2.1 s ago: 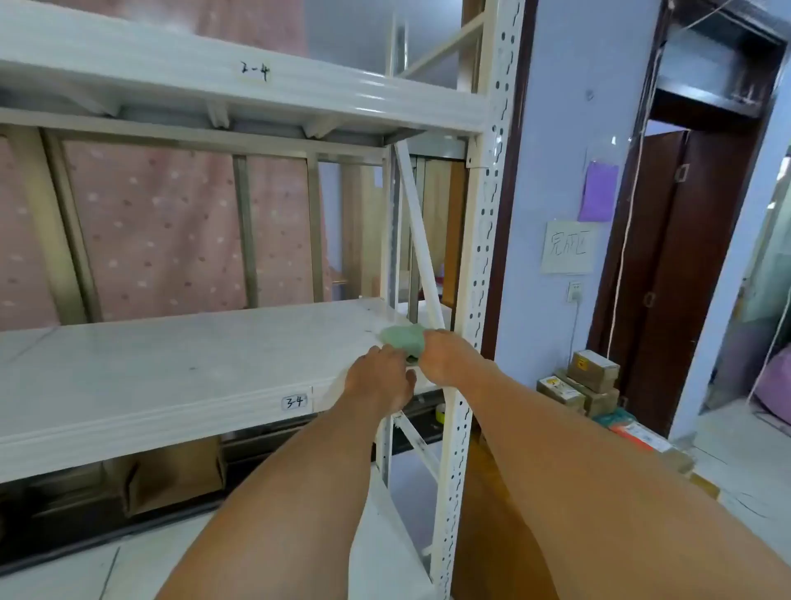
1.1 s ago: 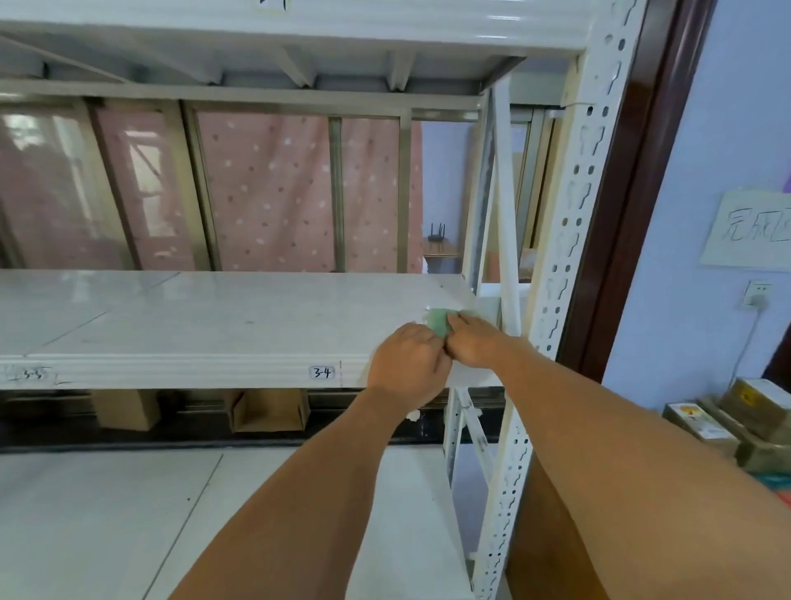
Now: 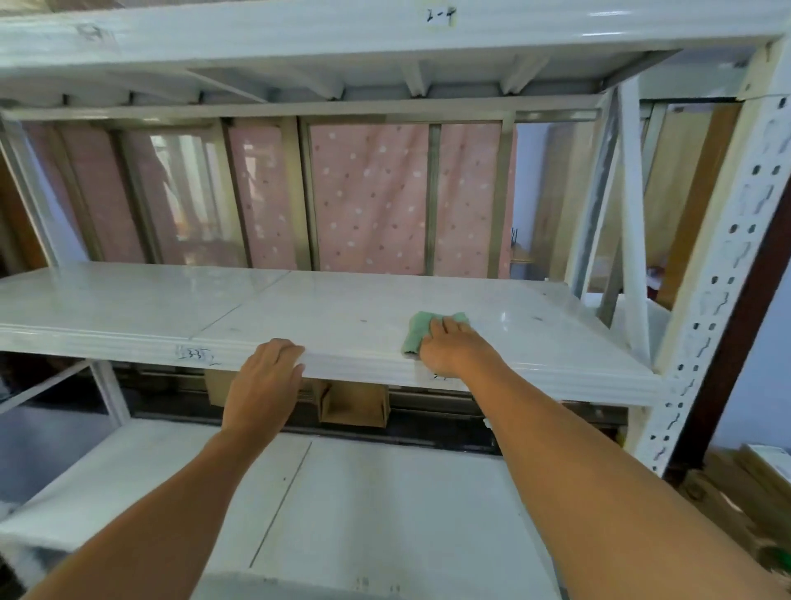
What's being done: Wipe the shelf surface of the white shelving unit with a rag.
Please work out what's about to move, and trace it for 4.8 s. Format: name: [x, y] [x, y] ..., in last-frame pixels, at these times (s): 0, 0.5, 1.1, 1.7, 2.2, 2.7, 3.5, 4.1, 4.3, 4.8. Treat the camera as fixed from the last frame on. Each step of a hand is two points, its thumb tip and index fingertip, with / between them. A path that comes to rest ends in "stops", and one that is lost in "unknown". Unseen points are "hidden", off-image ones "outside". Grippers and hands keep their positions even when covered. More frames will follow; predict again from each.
green rag: [431, 330] [328, 324] [226, 318] [154, 310] [117, 305] [63, 305] outside outside outside outside
left hand: [293, 367]/[295, 353] [232, 355]/[234, 345] [146, 351]/[156, 338] [70, 337]/[70, 333] [28, 333]/[20, 328] outside outside outside outside outside
right hand: [425, 338]/[436, 313] [319, 330]/[335, 308] [216, 324]/[239, 304] [137, 317]/[171, 297] [98, 313]/[134, 294] [41, 312]/[81, 295] outside outside outside outside

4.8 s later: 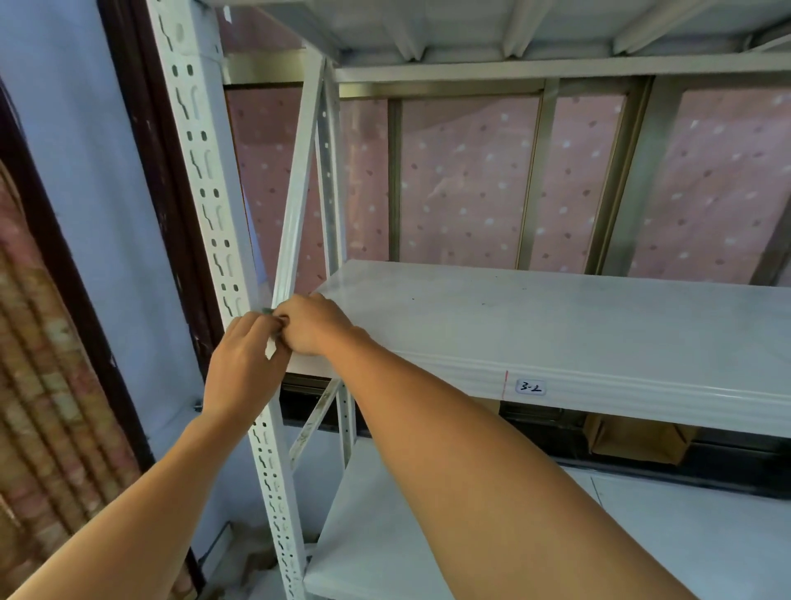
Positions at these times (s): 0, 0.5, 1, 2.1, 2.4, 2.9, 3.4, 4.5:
green rag: [277, 317] [301, 255] [329, 263] [369, 291] [414, 294] [506, 304] [575, 310] [747, 320]
left hand: [281, 343]/[281, 331] [297, 283]/[306, 279] [330, 284]/[331, 269] [362, 295]/[362, 280] [414, 301]/[416, 288] [503, 314]/[504, 301] [582, 324]/[569, 307] [751, 328]/[728, 314]
right hand: [287, 325]/[281, 329] [312, 266]/[304, 260] [339, 270]/[333, 274] [467, 264]/[463, 272] [515, 284]/[503, 290] [593, 296]/[580, 299] [710, 315]/[694, 317] outside

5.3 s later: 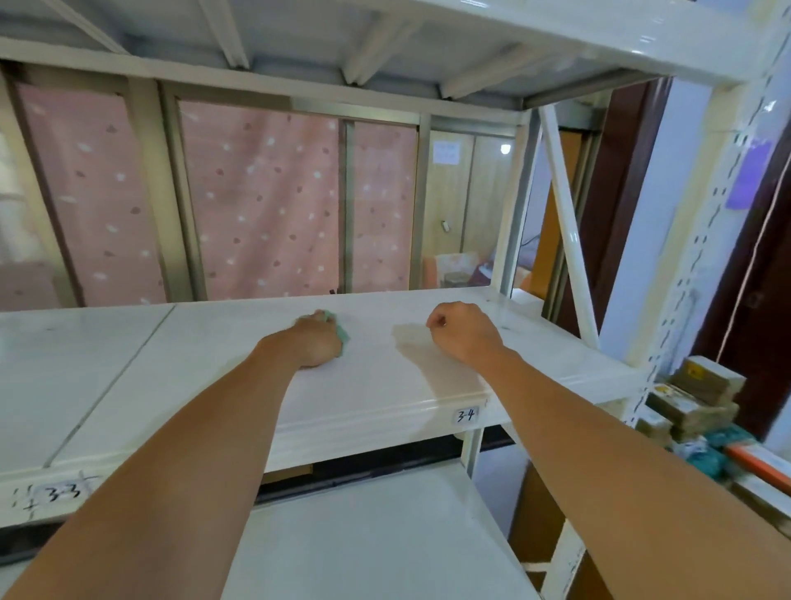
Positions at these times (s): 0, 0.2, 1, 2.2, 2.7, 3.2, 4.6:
green rag: [334, 330] [366, 328] [492, 322] hidden hidden [529, 319] [458, 291]
left hand: [335, 345]/[331, 329] [368, 342]/[360, 321] [496, 333]/[479, 321] unknown
right hand: [441, 326]/[425, 329] [464, 319]/[447, 322] [538, 302]/[526, 309] [548, 294]/[559, 297] unknown

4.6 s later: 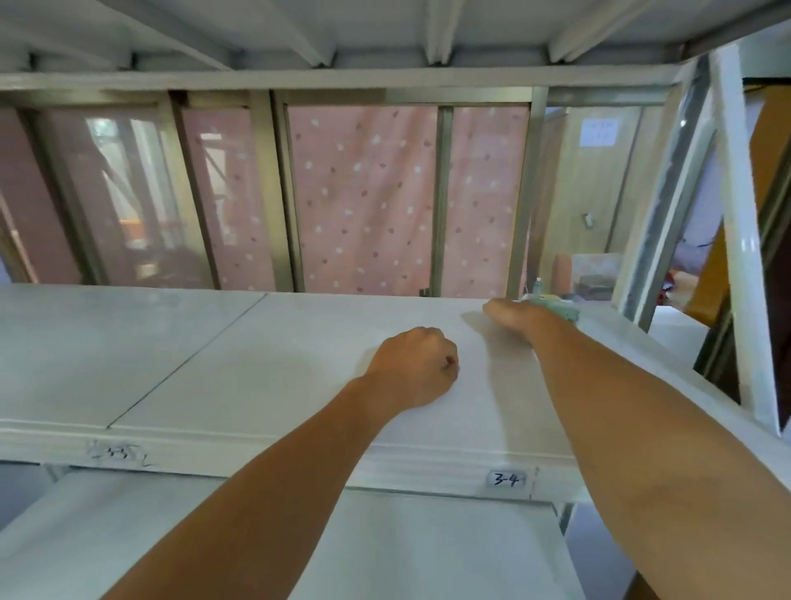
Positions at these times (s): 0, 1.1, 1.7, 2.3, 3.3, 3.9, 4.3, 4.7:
green rag: [550, 308] [303, 302] [178, 317] [105, 316] outside outside outside outside
left hand: [448, 358]/[451, 365] [138, 349]/[159, 350] [10, 346]/[31, 357] outside outside outside outside outside
right hand: [485, 306]/[512, 310] [221, 295]/[253, 307] [133, 296]/[162, 302] [59, 289]/[90, 308] outside outside outside outside

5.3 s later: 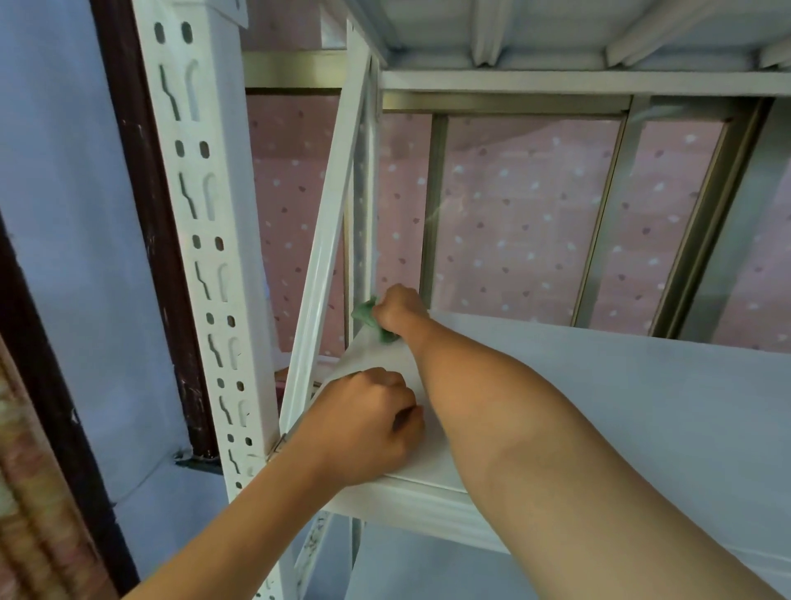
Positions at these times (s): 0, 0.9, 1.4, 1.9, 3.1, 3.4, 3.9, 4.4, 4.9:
green rag: [374, 318] [434, 319] [524, 335] [616, 349] [785, 367] outside outside outside outside
left hand: [413, 404]/[398, 425] [487, 387]/[476, 391] [632, 395]/[602, 406] [789, 427]/[761, 436] outside outside outside outside outside
right hand: [368, 308]/[386, 316] [456, 321]/[454, 317] [547, 334]/[538, 329] [642, 350]/[628, 348] outside outside outside outside outside

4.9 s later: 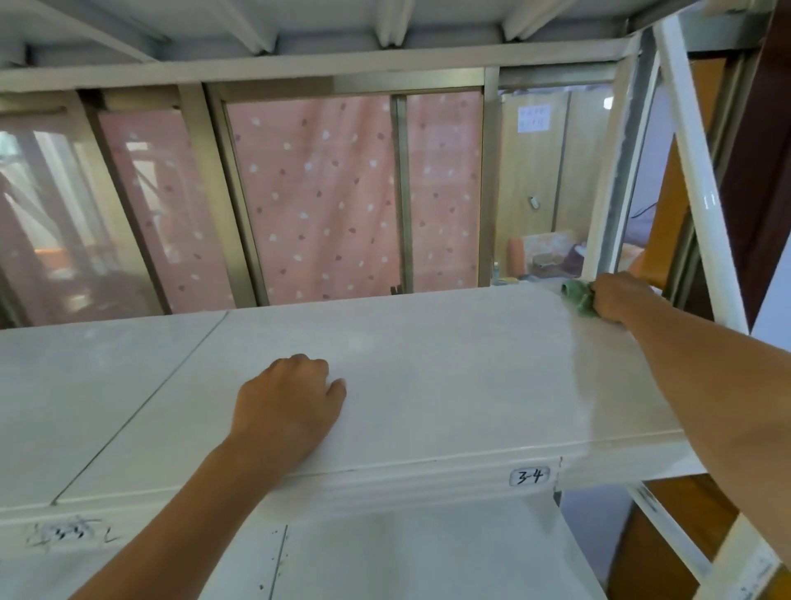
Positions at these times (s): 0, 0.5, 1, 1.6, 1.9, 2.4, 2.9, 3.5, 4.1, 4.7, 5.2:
green rag: [582, 297] [664, 330] outside [749, 379] [747, 385] [740, 394] [725, 384] [628, 338] [559, 282] [523, 280] [513, 296]
left hand: [336, 370]/[317, 391] [418, 354]/[400, 375] [761, 374]/[744, 359] [761, 401]/[723, 378] [768, 413]/[746, 405] [732, 385]/[728, 385] [729, 400]/[717, 383] [618, 334]/[614, 333] [549, 282]/[548, 283] [520, 280]/[518, 279] [508, 293]/[505, 291]
right hand: [597, 293]/[605, 287] [632, 308]/[624, 301] [737, 347]/[757, 359] [786, 403]/[745, 374] [784, 407]/[743, 378] [781, 382]/[753, 378] [755, 378]/[732, 370] [642, 330]/[615, 329] [569, 275]/[555, 277] [533, 275]/[523, 274] [521, 292]/[512, 285]

